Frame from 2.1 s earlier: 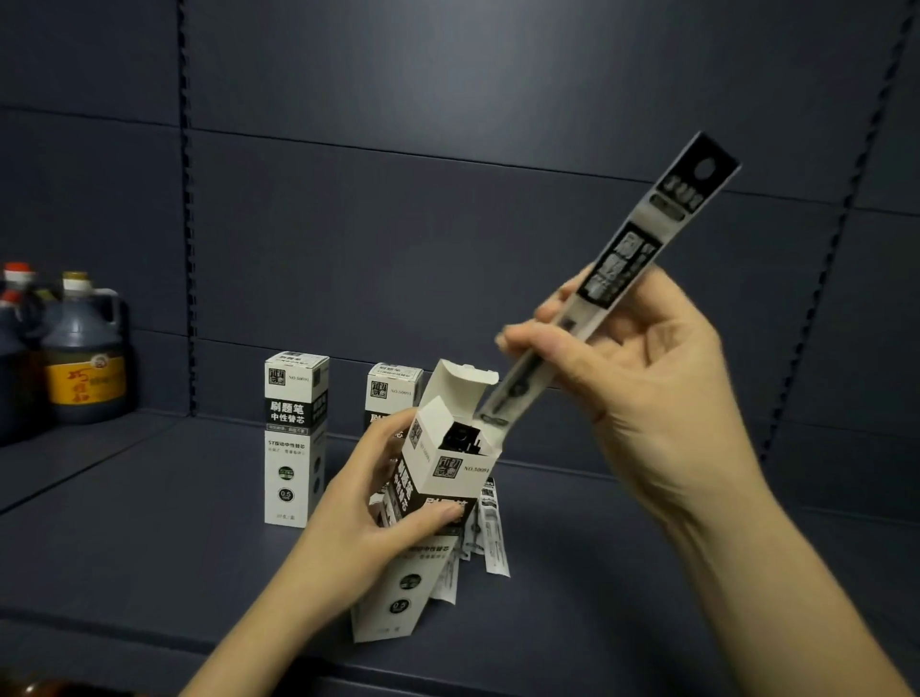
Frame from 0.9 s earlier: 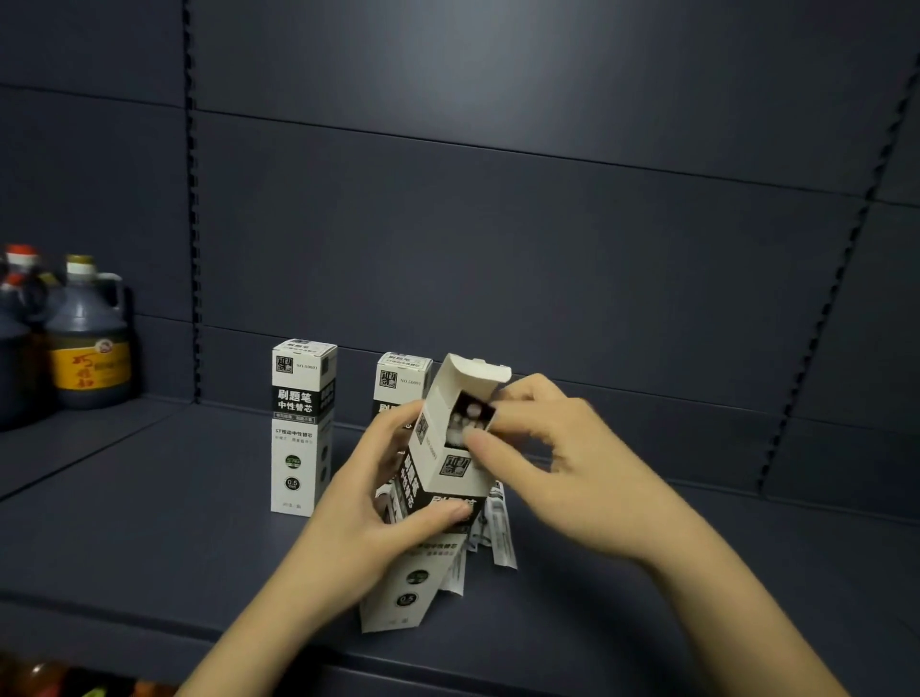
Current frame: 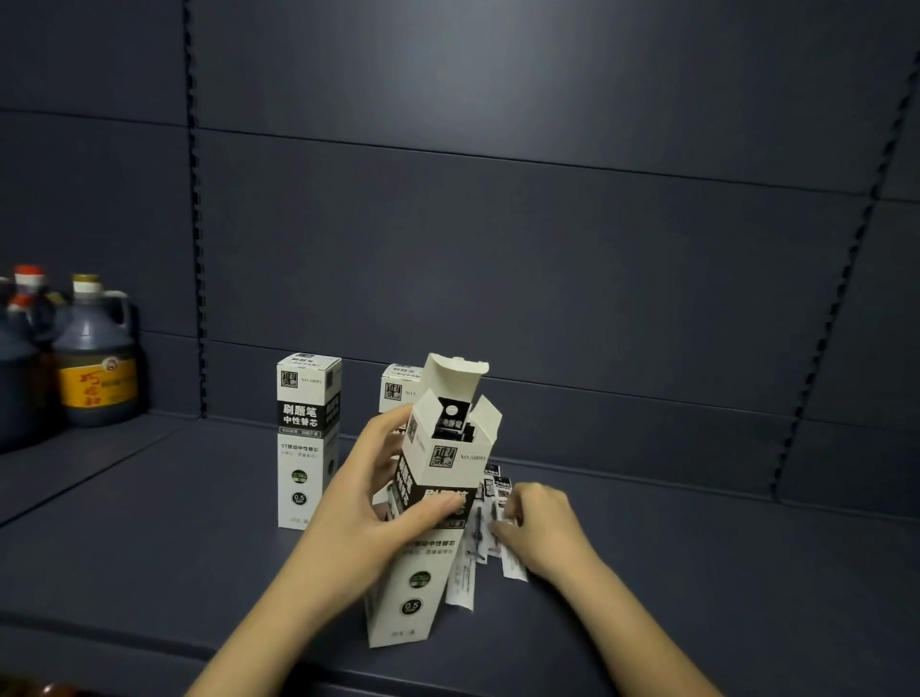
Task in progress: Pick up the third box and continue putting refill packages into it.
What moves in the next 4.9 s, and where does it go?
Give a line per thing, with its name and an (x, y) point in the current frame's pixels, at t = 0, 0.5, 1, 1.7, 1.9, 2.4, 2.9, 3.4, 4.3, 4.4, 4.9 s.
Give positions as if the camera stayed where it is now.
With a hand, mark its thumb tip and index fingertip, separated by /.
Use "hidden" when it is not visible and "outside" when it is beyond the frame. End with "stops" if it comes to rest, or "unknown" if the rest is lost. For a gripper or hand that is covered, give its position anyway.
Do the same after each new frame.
slim pen refill packet: (509, 535) (498, 515) (522, 510) (566, 304) (531, 336) (494, 397) (479, 420) hidden hidden hidden hidden
slim pen refill packet: hidden hidden (526, 531) (526, 531) (526, 531) (526, 531) (526, 531) (511, 513) (499, 498) (507, 498) (553, 436)
left hand: (459, 514)/(439, 418) (464, 518)/(444, 417) (462, 523)/(440, 420) (464, 518)/(439, 418) (460, 519)/(436, 419) (476, 516)/(453, 416) (460, 519)/(437, 418) (466, 511)/(454, 420) (440, 513)/(411, 415) (438, 512)/(409, 415) (458, 510)/(435, 413)
right hand: (495, 521)/(509, 519) (513, 515)/(513, 497) (517, 510)/(527, 509) (536, 320)/(547, 295) (506, 357)/(524, 292) (469, 396)/(481, 412) (452, 423)/(467, 458) (423, 423)/(477, 504) (522, 506)/(516, 505) (548, 500)/(532, 497) (561, 454)/(555, 451)

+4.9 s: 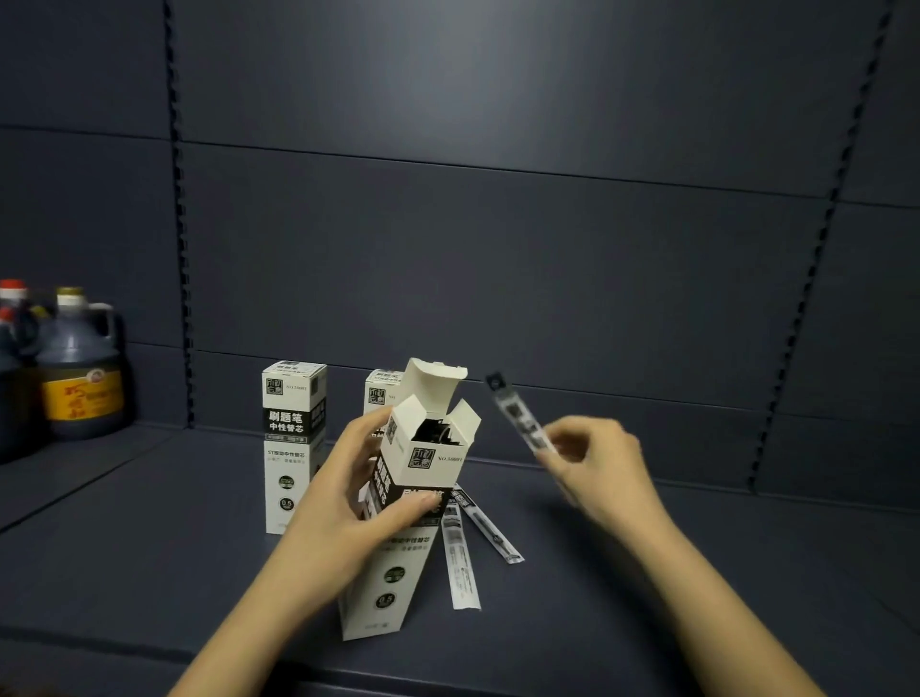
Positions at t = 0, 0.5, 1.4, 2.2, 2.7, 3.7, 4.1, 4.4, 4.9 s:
white and black refill box: (407, 520) (412, 520) (399, 522) (394, 524) (388, 526) (398, 525) stops
slim pen refill packet: (533, 435) (522, 301) (454, 404) (415, 420) (408, 421) hidden hidden hidden hidden
slim pen refill packet: (459, 555) (459, 555) (459, 555) (459, 555) (453, 510) (521, 300) (438, 396) (438, 409) hidden
left hand: (439, 507)/(416, 415) (444, 512)/(427, 414) (432, 508)/(413, 415) (429, 503)/(398, 415) (415, 515)/(392, 420) (429, 514)/(406, 417) (424, 509)/(402, 416) (428, 507)/(405, 414) (426, 503)/(416, 416)
right hand: (542, 453)/(535, 449) (487, 343)/(504, 317) (435, 412)/(425, 435) (484, 464)/(486, 472) (487, 528)/(473, 514) (515, 296)/(528, 286) (429, 415)/(437, 373) (428, 422)/(432, 415) (376, 435)/(442, 496)

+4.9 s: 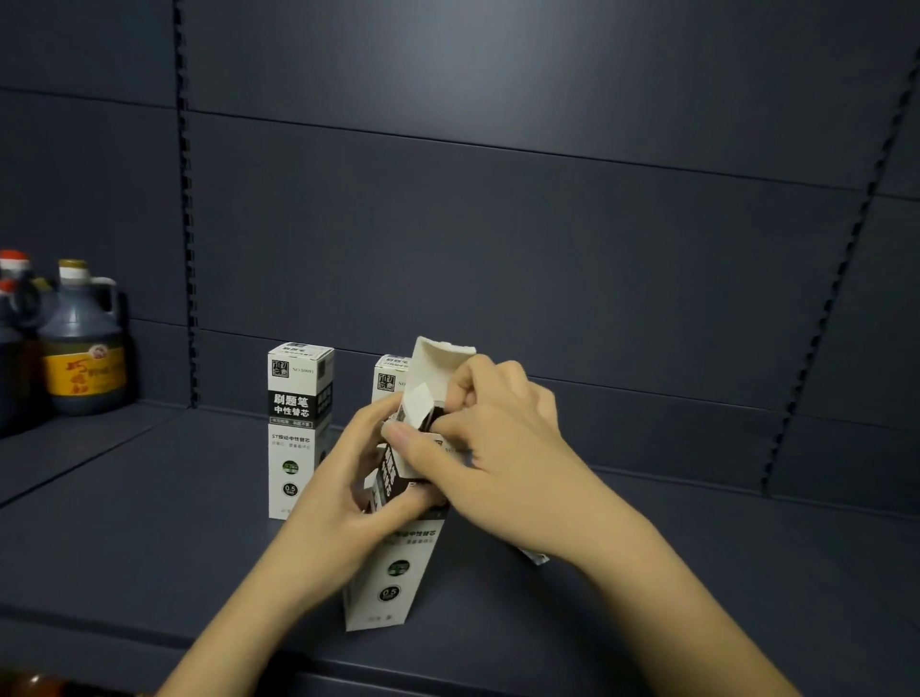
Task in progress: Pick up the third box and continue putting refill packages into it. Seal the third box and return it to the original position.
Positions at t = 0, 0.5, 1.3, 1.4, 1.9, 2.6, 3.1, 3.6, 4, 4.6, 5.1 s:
slim pen refill packet: (535, 556) (535, 556) (526, 474) (536, 424) (595, 258) (485, 384) (503, 406) hidden hidden hidden hidden
left hand: (438, 496)/(429, 405) (428, 500)/(409, 404) (431, 502)/(411, 405) (434, 501)/(412, 406) (443, 498)/(426, 404) (451, 509)/(432, 410) (455, 517)/(435, 413) (439, 505)/(420, 407) (422, 497)/(380, 386) (427, 498)/(412, 410) (420, 488)/(408, 418)
right hand: (389, 424)/(456, 490) (517, 433)/(508, 443) (512, 475)/(516, 478) (517, 433)/(521, 434) (519, 312)/(517, 309) (443, 395)/(494, 451) (454, 412)/(460, 409) (401, 428)/(453, 498) (392, 447)/(396, 423) (436, 441)/(441, 400) (421, 453)/(420, 437)

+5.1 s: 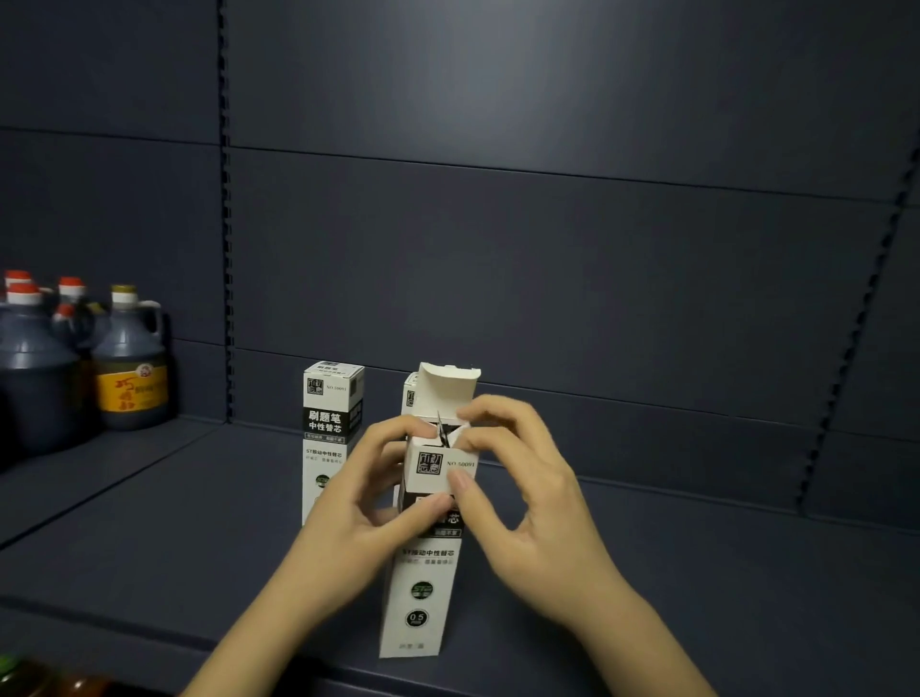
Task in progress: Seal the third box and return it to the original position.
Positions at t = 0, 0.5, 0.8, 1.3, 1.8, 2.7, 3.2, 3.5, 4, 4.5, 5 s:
white and black refill box: (428, 542) (426, 538) (425, 539) (422, 541) (427, 534) (422, 452) (352, 434) (347, 447) (362, 446) (358, 441) (367, 452)
white and black refill box: (331, 446) (331, 446) (331, 446) (331, 446) (331, 446) (331, 446) (331, 446) (306, 442) (314, 441) (313, 440) (323, 446)
white and black refill box: (410, 397) (410, 397) (410, 397) (410, 397) (410, 397) (410, 397) (410, 397) (410, 397) (393, 451) (409, 456) (409, 456)
left hand: (451, 502)/(439, 435) (450, 500)/(438, 433) (450, 502)/(436, 427) (440, 512)/(402, 441) (447, 501)/(425, 422) (425, 394)/(419, 315) (360, 383)/(363, 338) (363, 416)/(358, 369) (373, 426)/(372, 373) (374, 411)/(370, 370) (384, 407)/(373, 372)
right hand: (453, 469)/(450, 453) (474, 430)/(467, 414) (467, 430)/(453, 406) (445, 461)/(423, 443) (433, 531)/(458, 430) (424, 454)/(439, 387) (513, 441)/(507, 438) (512, 472)/(504, 473) (518, 482)/(510, 483) (505, 484)/(498, 489) (502, 492)/(491, 497)

